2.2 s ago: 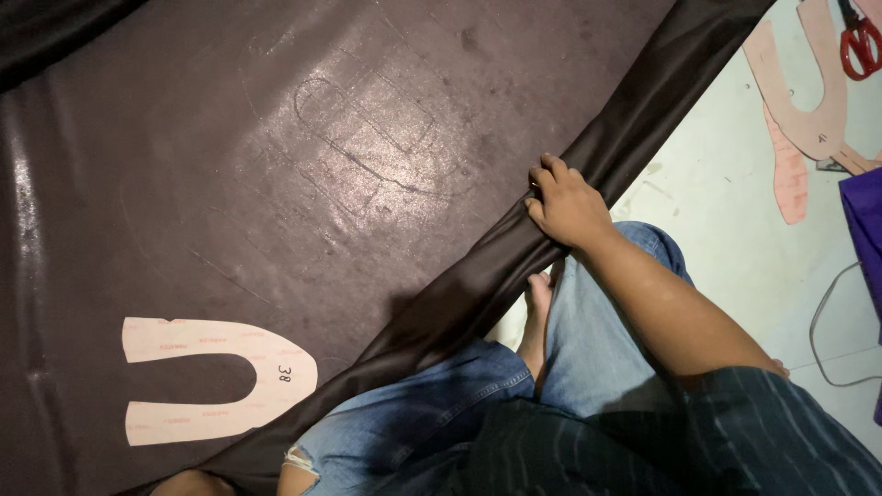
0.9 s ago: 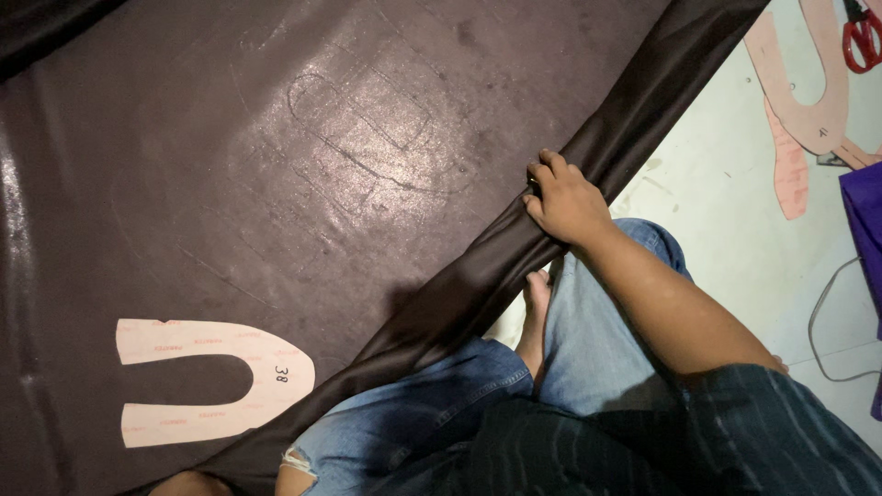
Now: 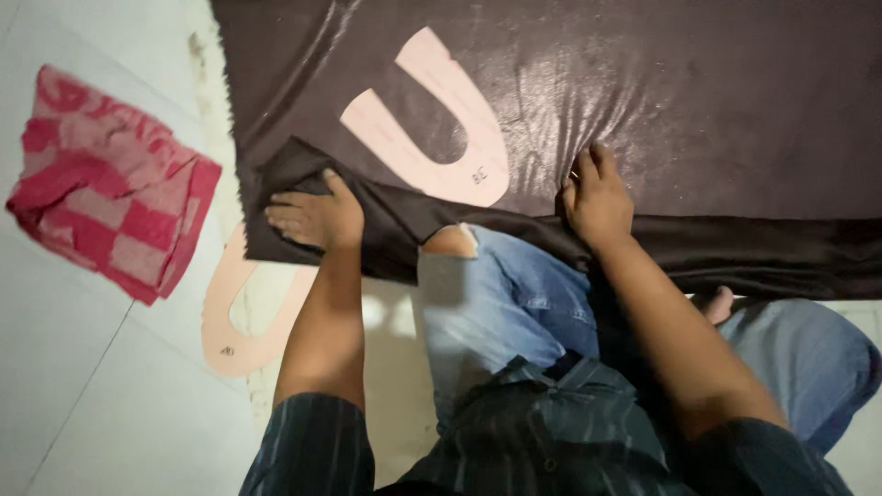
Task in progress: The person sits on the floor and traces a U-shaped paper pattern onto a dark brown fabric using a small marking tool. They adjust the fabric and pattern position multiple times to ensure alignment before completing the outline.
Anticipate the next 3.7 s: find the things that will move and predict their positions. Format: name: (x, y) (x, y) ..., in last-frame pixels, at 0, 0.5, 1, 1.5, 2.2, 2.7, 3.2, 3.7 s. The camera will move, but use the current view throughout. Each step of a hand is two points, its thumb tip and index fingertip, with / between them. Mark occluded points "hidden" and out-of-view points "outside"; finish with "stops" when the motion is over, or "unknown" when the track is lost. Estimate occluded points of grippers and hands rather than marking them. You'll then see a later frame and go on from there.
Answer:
dark brown fabric sheet: (579, 110) (597, 100) (549, 78) (563, 52) (564, 38) (570, 27) (739, 34) (739, 34)
U-shaped paper pattern marked 38: (473, 168) (473, 168) (473, 168) (473, 168) (473, 168) (461, 115) (587, 112) (557, 109)
small thin marking tool: (572, 175) (393, 181) hidden hidden (365, 163) (477, 60) hidden hidden
left hand: (313, 163)/(249, 189) (321, 218)/(267, 190) (314, 194)/(251, 163) (313, 182)/(264, 154) (293, 179)/(236, 165) (245, 176)/(235, 178) (274, 250)/(230, 239) (221, 292)/(182, 317)
right hand: (558, 166)/(576, 131) (354, 211)/(367, 170) (332, 249)/(303, 213) (351, 110)/(336, 74) (366, 164)/(344, 158) (443, 79)/(491, 17) (622, 71)/(627, 74) (610, 63)/(610, 66)

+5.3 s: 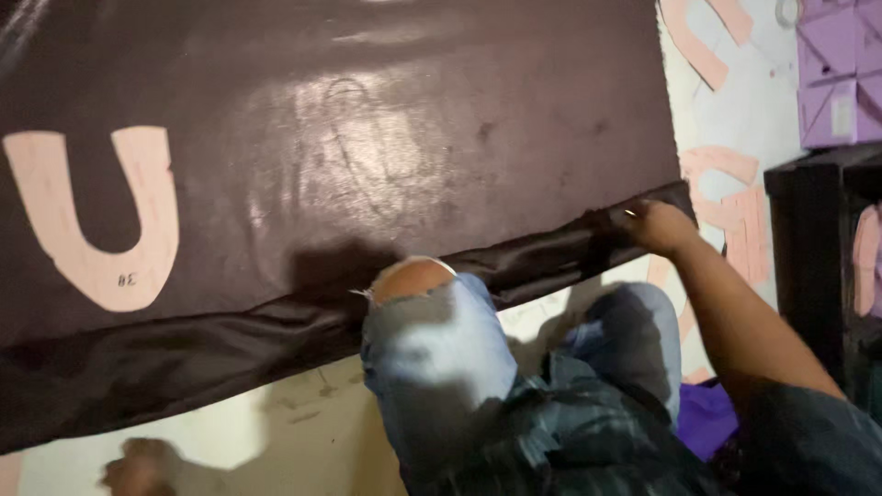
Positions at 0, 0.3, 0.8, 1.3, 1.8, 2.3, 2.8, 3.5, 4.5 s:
dark brown fabric sheet: (317, 165) (374, 134) (425, 143) (445, 144) (452, 136) (454, 136) (442, 141) (381, 151) (383, 148)
small thin marking tool: (631, 212) (623, 198) (623, 228) hidden hidden hidden hidden (636, 203) hidden
left hand: (112, 422)/(59, 458) (269, 314)/(234, 307) (462, 250)/(437, 207) (512, 247)/(495, 210) (503, 259)/(492, 221) (502, 261)/(488, 227) (507, 254)/(495, 216) (284, 251)/(250, 236) (171, 362)/(156, 366)
right hand: (616, 224)/(622, 206) (615, 201)/(618, 191) (615, 223)/(620, 230) (623, 166)/(637, 164) (619, 180)/(631, 177) (645, 179)/(651, 180) (620, 176)/(632, 170) (620, 205)/(641, 204) (638, 102)/(652, 97)

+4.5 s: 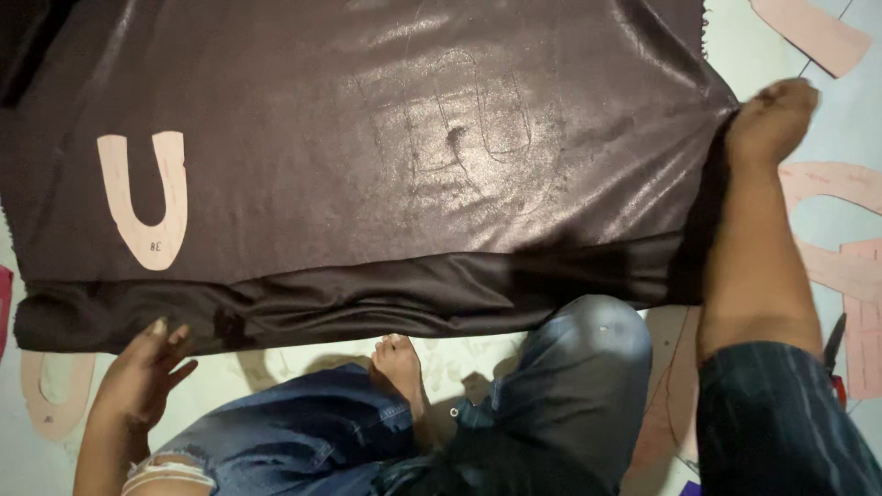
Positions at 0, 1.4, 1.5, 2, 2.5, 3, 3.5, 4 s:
dark brown fabric sheet: (379, 152) (324, 203) (322, 195) (325, 187) (272, 174) (229, 151) (219, 136) (232, 142)
small thin marking tool: hidden (479, 221) (464, 227) (454, 274) (382, 178) (367, 175) (385, 181) hidden
left hand: (159, 323)/(169, 323) (237, 342)/(251, 316) (233, 334)/(248, 310) (175, 332)/(192, 339) (128, 326)/(132, 327) (93, 306)/(60, 311) (110, 300)/(82, 301) (115, 294)/(81, 297)
right hand: (724, 95)/(751, 87) (466, 229)/(466, 178) (458, 235)/(454, 189) (444, 286)/(444, 242) (375, 201)/(373, 144) (373, 202)/(375, 124) (395, 176)/(391, 166) (368, 176)/(372, 145)

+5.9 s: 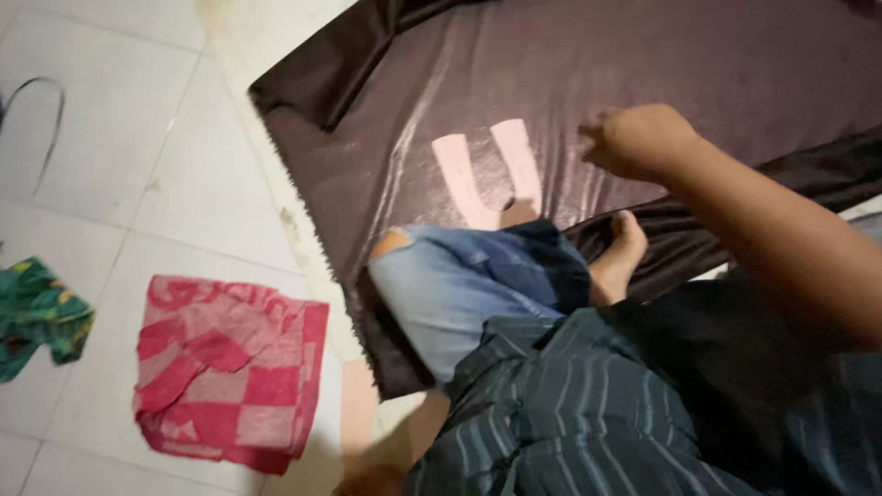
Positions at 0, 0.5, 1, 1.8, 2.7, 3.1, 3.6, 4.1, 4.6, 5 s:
U-shaped paper pattern marked 38: (499, 218) (502, 218) (530, 203) (522, 182) (491, 239) stops
small thin marking tool: hidden (543, 197) hidden hidden (526, 171) hidden hidden hidden (595, 246) (575, 341)
left hand: (369, 456)/(354, 470) (355, 473)/(350, 491) (296, 454)/(276, 471) (579, 296)/(557, 294) (573, 288)/(555, 285) (393, 345)/(359, 332) (478, 495)/(434, 492) outside/(428, 492) (459, 302)/(442, 299) (529, 340)/(502, 332)
right hand: (590, 160)/(591, 133) (530, 209)/(554, 185) (529, 151)/(541, 133) (551, 134)/(551, 131) (512, 185)/(508, 178) (749, 118)/(745, 113) (751, 384)/(751, 382) (739, 383)/(740, 379) (605, 254)/(599, 236) (569, 341)/(587, 330)

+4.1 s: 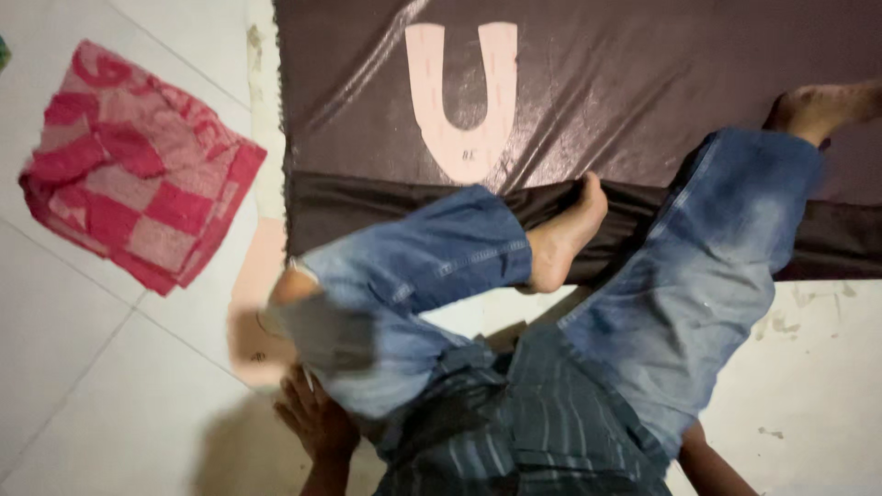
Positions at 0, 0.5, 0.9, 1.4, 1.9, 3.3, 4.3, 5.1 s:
dark brown fabric sheet: (648, 83) (648, 83) (648, 83) (632, 108) (629, 128) (605, 147) (618, 166) (604, 157)
small thin marking tool: hidden (566, 203) (503, 290) hidden hidden hidden (488, 237) (459, 158)
left hand: (339, 408)/(311, 367) (396, 192)/(382, 184) (459, 270)/(439, 253) (468, 216)/(453, 197) (422, 127)/(411, 130) (389, 117)/(398, 131) (426, 189)/(414, 194) (444, 206)/(403, 136)
right hand: (639, 396)/(642, 393) (571, 215)/(574, 195) (497, 287)/(520, 285) (520, 206)/(532, 189) (518, 204)/(529, 199) (511, 180)/(512, 161) (492, 238)/(485, 222) (451, 178)/(456, 138)

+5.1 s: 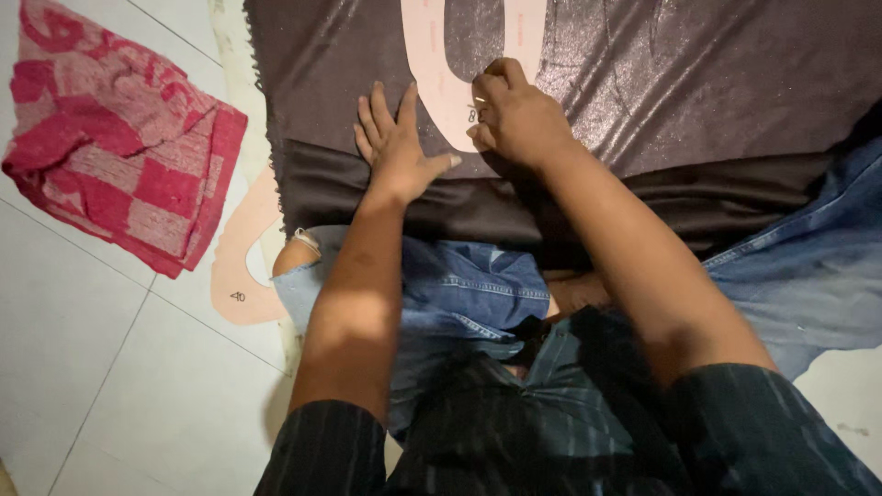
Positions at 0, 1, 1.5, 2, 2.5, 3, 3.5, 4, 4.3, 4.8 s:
U-shaped paper pattern marked 38: (471, 106) (480, 120) stops
small thin marking tool: (480, 102) (513, 130) (529, 144) (530, 145) (534, 141) (550, 100) (568, 56) (571, 54) (587, 70) (557, 102)
left hand: (463, 164)/(409, 77) (451, 145)/(415, 103) (445, 141)/(421, 107) (449, 138)/(420, 88) (436, 126)/(422, 106) (426, 99)/(401, 60) (423, 97)/(419, 67) (421, 98)/(419, 74) (430, 105)/(417, 70) (425, 109)/(414, 68)
right hand: (471, 129)/(476, 75) (526, 167)/(538, 136) (517, 165)/(531, 112) (517, 165)/(533, 113) (517, 173)/(529, 118) (532, 98)/(555, 58) (534, 68)/(549, 34) (534, 68)/(542, 42) (559, 77)/(558, 60) (546, 120)/(546, 85)

